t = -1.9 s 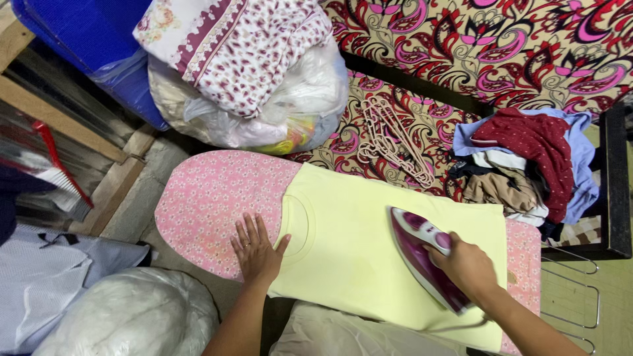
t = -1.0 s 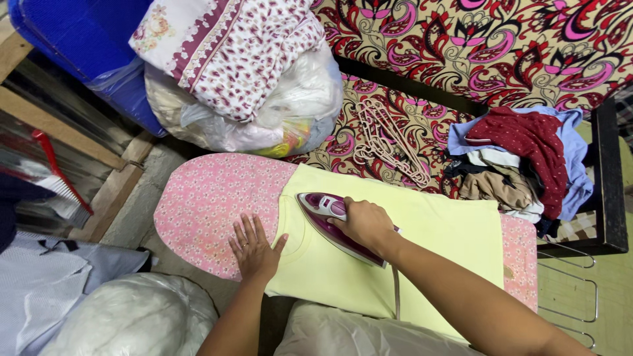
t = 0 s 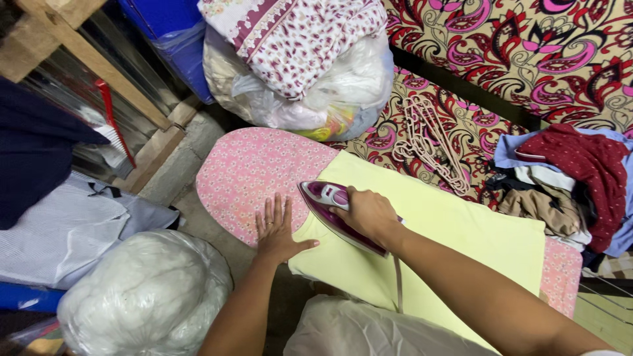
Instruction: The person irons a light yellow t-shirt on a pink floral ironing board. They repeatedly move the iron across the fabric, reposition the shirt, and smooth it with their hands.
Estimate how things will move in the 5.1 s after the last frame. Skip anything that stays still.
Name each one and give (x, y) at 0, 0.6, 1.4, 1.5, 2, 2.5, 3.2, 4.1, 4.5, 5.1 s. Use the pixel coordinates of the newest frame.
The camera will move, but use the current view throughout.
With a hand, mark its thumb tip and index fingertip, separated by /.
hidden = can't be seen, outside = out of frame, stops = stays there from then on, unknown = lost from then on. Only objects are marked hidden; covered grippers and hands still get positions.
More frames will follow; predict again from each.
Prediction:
purple and white steam iron: (344, 215) (372, 238) (409, 270) (423, 278) (522, 248) (412, 249) (550, 292) (458, 291) (515, 315) (387, 245)
right hand: (334, 210)/(350, 199) (368, 237)/(381, 221) (406, 280)/(417, 257) (423, 286)/(433, 264) (520, 227)/(546, 242) (403, 249)/(419, 237) (545, 277)/(566, 280) (456, 301)/(468, 277) (516, 323)/(529, 302) (378, 248)/(390, 231)

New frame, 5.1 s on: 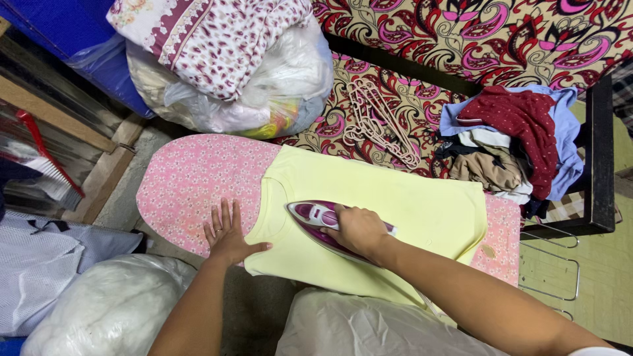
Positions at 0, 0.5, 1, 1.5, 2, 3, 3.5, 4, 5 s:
purple and white steam iron: (336, 228) (426, 283) (321, 219) (332, 209) (326, 206) (456, 257) (497, 285) (454, 290) (534, 350)
left hand: (272, 251)/(233, 200) (271, 249)/(233, 199) (274, 250)/(235, 201) (272, 241)/(235, 198) (294, 202)/(261, 179) (297, 205)/(261, 179) (298, 205)/(262, 178) (320, 212)/(307, 179) (378, 260)/(366, 205)
right hand: (326, 233)/(338, 214) (421, 283)/(444, 278) (307, 208)/(332, 206) (320, 200)/(339, 195) (317, 195)/(337, 191) (462, 242)/(473, 255) (510, 268)/(522, 288) (463, 275)/(475, 286) (541, 329)/(565, 352)

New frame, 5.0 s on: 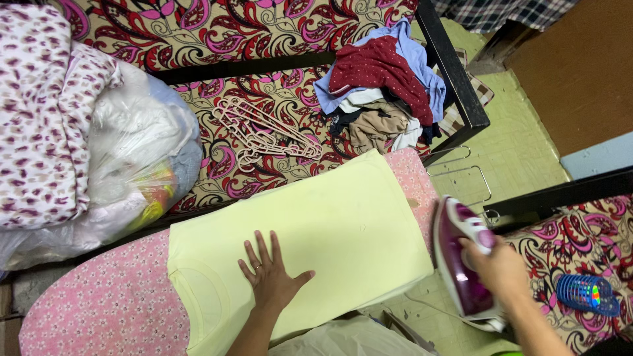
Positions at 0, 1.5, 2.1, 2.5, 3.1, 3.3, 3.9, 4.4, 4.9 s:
purple and white steam iron: (467, 259) (483, 274) (398, 185) (421, 229) (407, 181) (408, 187) (478, 226) (462, 178) (456, 181)
light yellow t-shirt: (299, 252) (304, 237) (301, 249) (301, 249) (301, 249) (301, 249) (301, 249) (301, 249) (307, 257)
left hand: (314, 274)/(273, 233) (407, 254)/(414, 235) (391, 261)/(365, 196) (391, 263)/(365, 197) (393, 261)/(367, 195) (392, 264)/(368, 197) (387, 255)/(367, 199) (267, 274)/(250, 258) (209, 293)/(175, 312)
right hand: (461, 241)/(486, 243) (483, 259)/(501, 262) (393, 168)/(411, 166) (418, 218)/(433, 213) (401, 165)/(418, 164) (404, 171)/(420, 167) (474, 212)/(486, 208) (461, 166)/(471, 168) (400, 199)/(414, 199)

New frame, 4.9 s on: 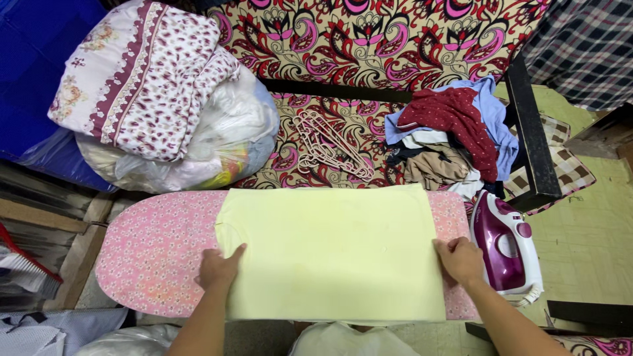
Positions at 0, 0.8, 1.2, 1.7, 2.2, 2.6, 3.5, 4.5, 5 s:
purple and white steam iron: (504, 243) (504, 243) (504, 243) (504, 243) (504, 243) (501, 246) (427, 243) (430, 252) (396, 269)
light yellow t-shirt: (331, 253) (334, 258) (337, 280) (337, 273) (333, 271) (335, 266) (323, 265) stops
left hand: (245, 249)/(217, 253) (247, 278)/(232, 274) (241, 314)/(222, 307) (241, 235)/(229, 237) (240, 224)/(230, 227) (277, 209)/(270, 193) (314, 272)/(298, 218) (314, 275)/(297, 220) unknown
right hand: (437, 240)/(452, 247) (442, 267)/(454, 269) (447, 298)/(459, 303) (432, 234)/(443, 233) (438, 226)/(446, 228) (505, 239)/(527, 238) (426, 227)/(450, 234) (428, 235)/(453, 237) (390, 261)/(411, 257)

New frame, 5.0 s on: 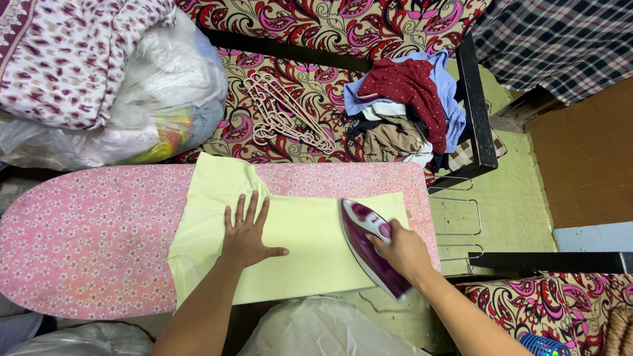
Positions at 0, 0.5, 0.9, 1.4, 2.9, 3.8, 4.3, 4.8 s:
purple and white steam iron: (375, 245) (383, 242) (326, 227) (394, 223) (316, 241) (280, 230) (287, 240) (279, 220)
right hand: (369, 237)/(388, 232) (380, 238)/(396, 226) (320, 227)/(332, 208) (392, 220)/(408, 206) (309, 234)/(329, 220) (275, 219)/(300, 215) (285, 234)/(309, 228) (273, 211)/(298, 204)

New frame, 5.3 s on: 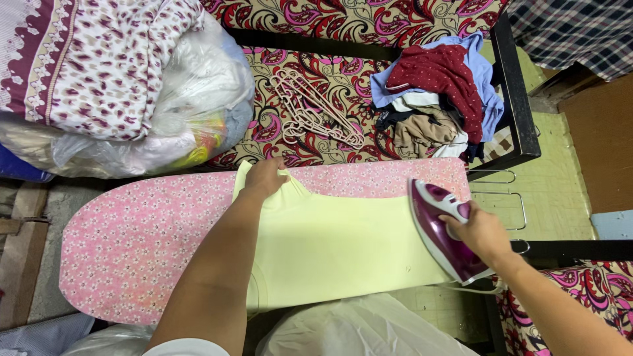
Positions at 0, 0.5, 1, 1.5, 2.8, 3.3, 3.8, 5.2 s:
purple and white steam iron: (447, 229) (381, 241) (322, 237) (307, 235) (278, 244) (247, 251) (291, 241) (221, 235)
light yellow t-shirt: (341, 245) (333, 250) (338, 247) (333, 244) (335, 241) (333, 242) (338, 242) (320, 252)
left hand: (287, 179)/(280, 169) (283, 170)/(273, 160) (238, 216)/(227, 215) (228, 225)/(222, 234) (217, 261)/(214, 264) (218, 263)/(213, 266) (221, 265)/(216, 267) (216, 265)/(210, 267)
right hand: (441, 218)/(465, 216) (378, 247)/(389, 219) (316, 246)/(321, 220) (299, 244)/(306, 217) (270, 249)/(276, 220) (233, 251)/(246, 227) (281, 241)/(294, 217) (199, 234)/(214, 208)

